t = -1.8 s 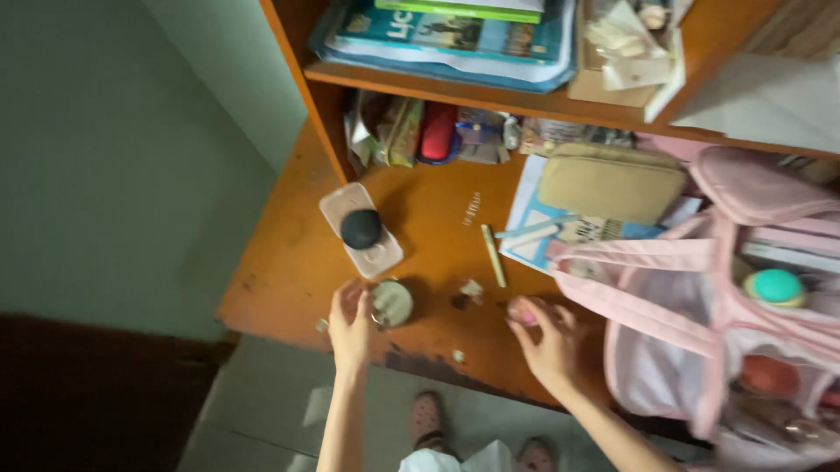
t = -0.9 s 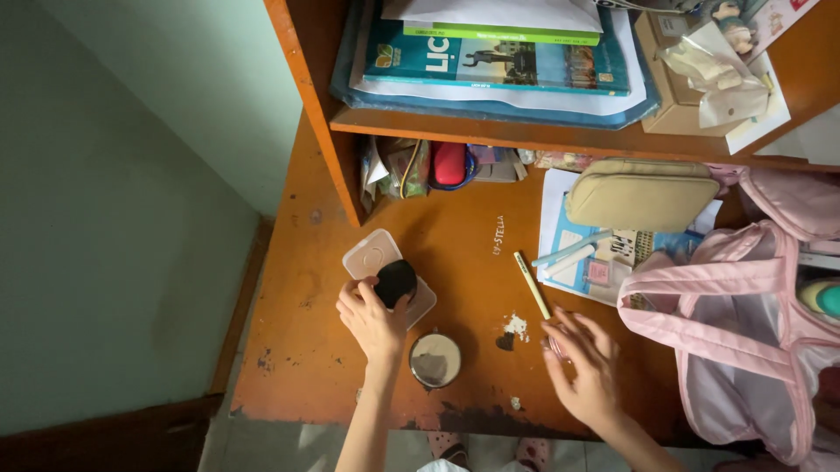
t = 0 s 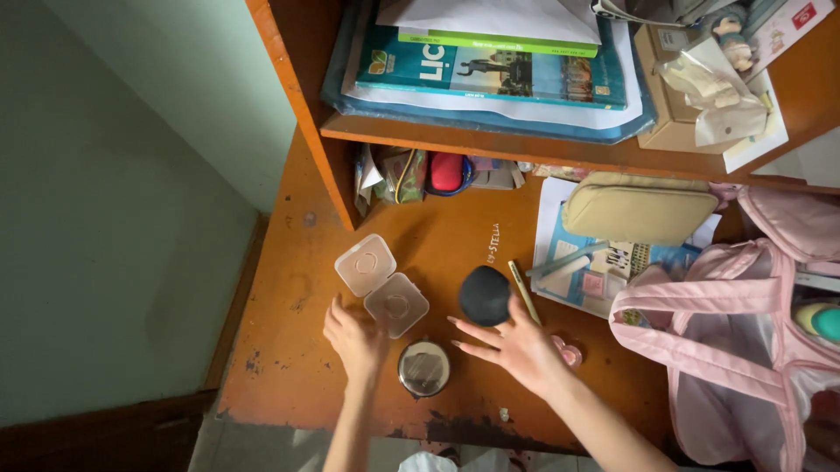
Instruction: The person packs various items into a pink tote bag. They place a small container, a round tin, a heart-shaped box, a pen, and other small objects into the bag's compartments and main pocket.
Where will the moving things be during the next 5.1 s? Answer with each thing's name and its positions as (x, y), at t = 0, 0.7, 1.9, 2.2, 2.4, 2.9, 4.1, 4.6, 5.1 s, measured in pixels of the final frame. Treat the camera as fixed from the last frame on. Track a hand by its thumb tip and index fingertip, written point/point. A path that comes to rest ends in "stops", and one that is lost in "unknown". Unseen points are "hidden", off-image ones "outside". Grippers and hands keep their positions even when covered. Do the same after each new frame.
round makeup puff, black with pink patterned back: (484, 296) (520, 292) (611, 407) (628, 418) (664, 447) (631, 440) (563, 406) (505, 367) (498, 359)
clear square plastic case: (382, 286) (412, 290) (551, 362) (605, 392) (628, 410) (609, 420) (558, 403) (502, 366) (496, 358)
left hand: (383, 303)/(337, 296) (384, 301)/(385, 306) (542, 386)/(539, 363) (622, 436)/(610, 389) outside/(627, 407) outside/(619, 426) (453, 391)/(407, 359) (467, 389)/(419, 353) (455, 379)/(415, 344)
right hand: (514, 296)/(479, 290) (536, 311)/(519, 289) (628, 408)/(613, 408) (645, 416)/(643, 391) (608, 448)/(738, 432) (659, 438)/(654, 434) (569, 438)/(575, 404) (509, 389)/(508, 376) (497, 391)/(502, 364)

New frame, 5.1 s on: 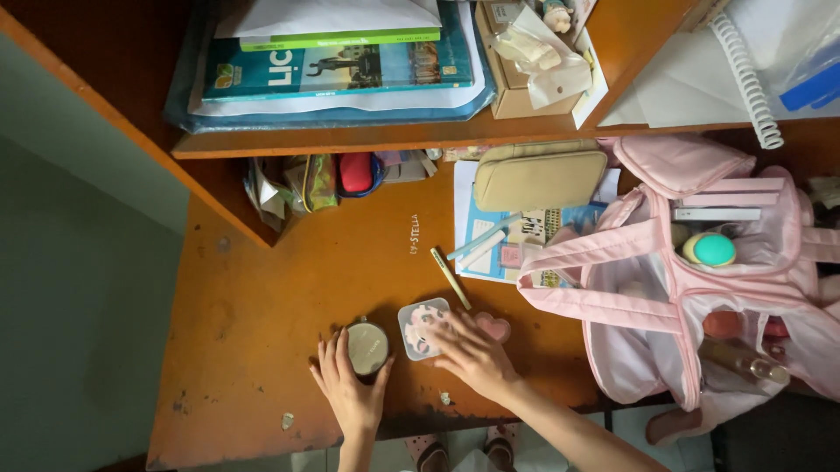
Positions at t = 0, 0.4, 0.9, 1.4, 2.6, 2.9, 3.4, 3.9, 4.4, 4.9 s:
pink square compact: hidden hidden (580, 253) (569, 261) (538, 379) (537, 374) (531, 367) stops
small white tube: (482, 249) (482, 249) (482, 249) (482, 249) (482, 249) (482, 249) (482, 249) (495, 245) (481, 245) (551, 276)
light blue eyebrow razor: (482, 237) (482, 237) (482, 237) (482, 237) (482, 237) (482, 237) (482, 237) (498, 233) (496, 227) (586, 259)
pink tote bag: (696, 285) (688, 284) (722, 282) (719, 286) (722, 294) (723, 290) (723, 290) (726, 284) (710, 289) (703, 287)
left hand: (390, 358)/(344, 333) (389, 360)/(338, 336) (540, 298)/(545, 249) (580, 295)/(563, 231) (551, 417)/(540, 349) (549, 412)/(538, 343) (509, 315)/(501, 277) (482, 268)/(472, 245) (462, 265)/(463, 256) (540, 327)/(533, 296)
right hand: (433, 360)/(428, 333) (543, 297)/(568, 254) (719, 274)/(702, 252) (693, 291)/(714, 242) (633, 308)/(650, 280) (620, 314)/(632, 283) (835, 297)/outside (638, 317)/(650, 292) (606, 335)/(605, 314) (653, 342)/(650, 318)

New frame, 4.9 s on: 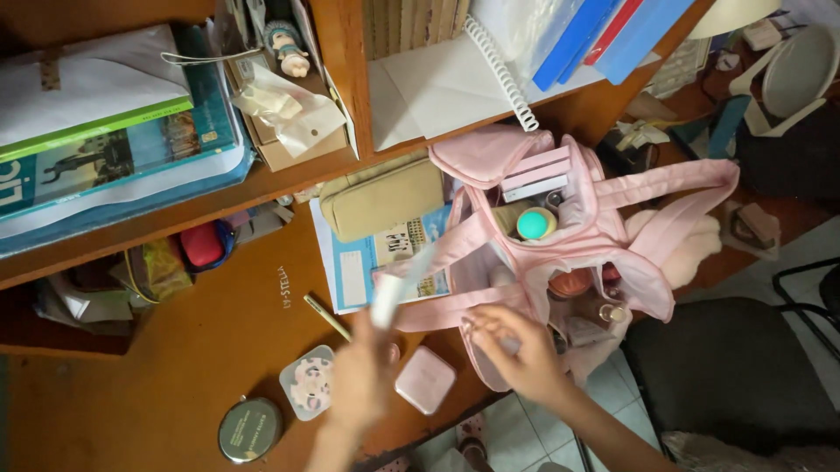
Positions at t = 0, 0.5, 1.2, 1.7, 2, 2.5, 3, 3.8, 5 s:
small white tube: (386, 299) (542, 347) (598, 319) (593, 302) (573, 300) hidden hidden hidden hidden
light blue eyebrow razor: (413, 271) (532, 303) (527, 252) (520, 252) (517, 251) (513, 252) (526, 258) (585, 314) hidden
left hand: (394, 350)/(379, 322) (525, 363)/(502, 324) (527, 307)/(517, 304) (529, 310)/(513, 307) (530, 309)/(513, 307) (530, 311)/(510, 307) (530, 313)/(514, 310) (529, 313)/(512, 304) (349, 324)/(323, 311)
right hand: (476, 336)/(470, 313) (559, 345)/(554, 333) (606, 329)/(606, 315) (580, 312)/(587, 302) (561, 308)/(567, 301) (533, 306)/(532, 293) (554, 327)/(549, 322) (584, 306)/(571, 304) (593, 307)/(592, 299)

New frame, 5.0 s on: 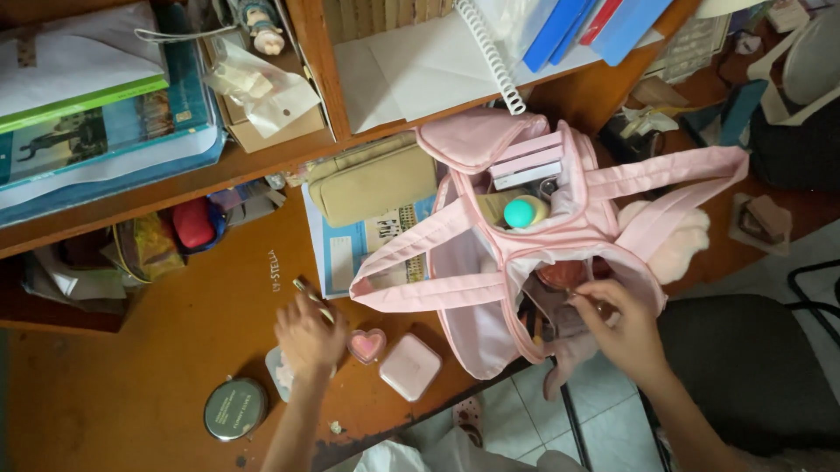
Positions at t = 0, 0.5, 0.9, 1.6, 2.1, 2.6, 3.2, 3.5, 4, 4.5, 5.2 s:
slim gold pen: (315, 302) (316, 308) (297, 273) (577, 354) (661, 304) (579, 330) (547, 307) (544, 302) hidden hidden hidden
left hand: (333, 310)/(309, 297) (327, 296)/(282, 271) (293, 248)/(296, 270) (581, 368)/(577, 364) (523, 318)/(492, 356) (507, 334)/(502, 336) (517, 321)/(509, 320) (518, 318)/(511, 320) (514, 324)/(509, 321) (517, 330)/(510, 321) (513, 323)/(508, 319)
right hand: (577, 302)/(577, 294) (628, 312)/(621, 315) (610, 307)/(605, 303) (582, 358)/(575, 358) (686, 310)/(681, 303) (610, 333)/(607, 323) (557, 302)/(556, 297) (550, 298)/(546, 291) (526, 293)/(520, 287) (543, 346)/(532, 324) (544, 299)/(524, 269)

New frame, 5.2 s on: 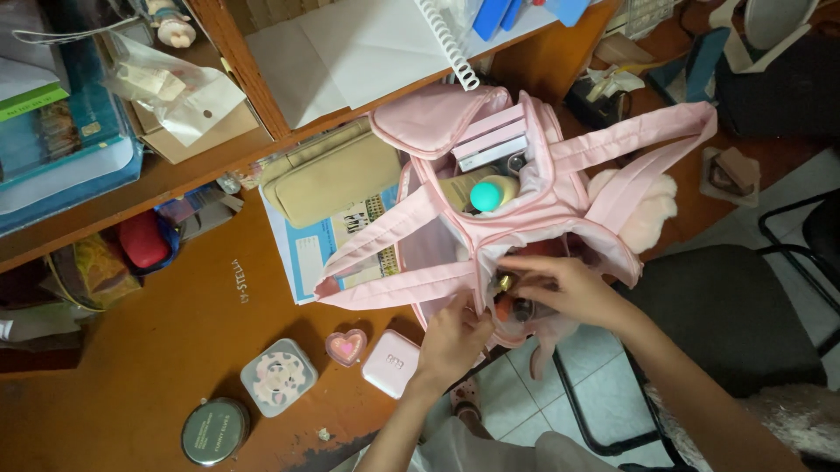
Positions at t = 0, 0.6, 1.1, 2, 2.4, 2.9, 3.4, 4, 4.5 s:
pink tote bag: (504, 228) (507, 229) (507, 227) (509, 222) (509, 226) (520, 214) (517, 218) (520, 224) (533, 220)
left hand: (489, 317)/(484, 313) (503, 308)/(490, 308) (507, 299)/(497, 299) (541, 281)/(519, 293) (526, 294)/(505, 308) (555, 276)/(543, 274) (555, 288)/(532, 282) (412, 385)/(389, 350) (424, 387)/(391, 348)
right hand: (518, 291)/(496, 261) (542, 331)/(540, 322) (538, 310)/(529, 272) (550, 303)/(538, 261) (627, 269)/(655, 275) (672, 229)/(683, 233) (660, 246)/(687, 241) (592, 255)/(594, 259) (561, 298)/(562, 288)

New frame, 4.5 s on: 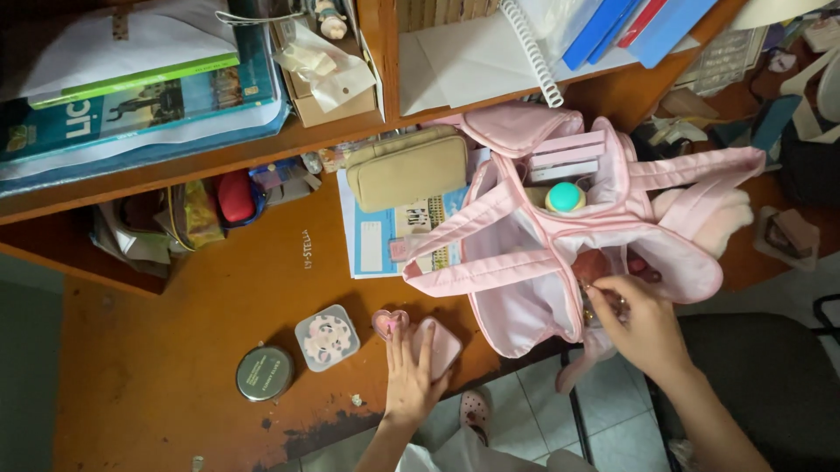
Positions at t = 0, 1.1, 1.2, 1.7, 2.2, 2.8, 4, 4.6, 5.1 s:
round silver tin: (264, 372) (264, 372) (264, 372) (264, 372) (260, 362) (243, 358) (307, 328) (307, 331) (314, 331)
pink square compact: (433, 347) (332, 345) (323, 344) (297, 329) (294, 323) (291, 319) hidden hidden hidden
pink tote bag: (575, 236) (556, 227) stops
left hand: (450, 368)/(429, 323) (342, 386)/(264, 347) (317, 386)/(239, 352) (285, 381)/(224, 341) (281, 378)/(225, 341) (267, 368)/(205, 344) (328, 342)/(274, 306) (261, 350)/(254, 325) (278, 344)/(280, 328)
right hand: (595, 296)/(597, 288) (356, 328)/(357, 320) (345, 325)/(350, 312) (324, 310)/(331, 296) (313, 354)/(321, 283) (316, 349)/(310, 288) (348, 357)/(321, 279) (311, 321)/(332, 296) (315, 322)/(332, 296)

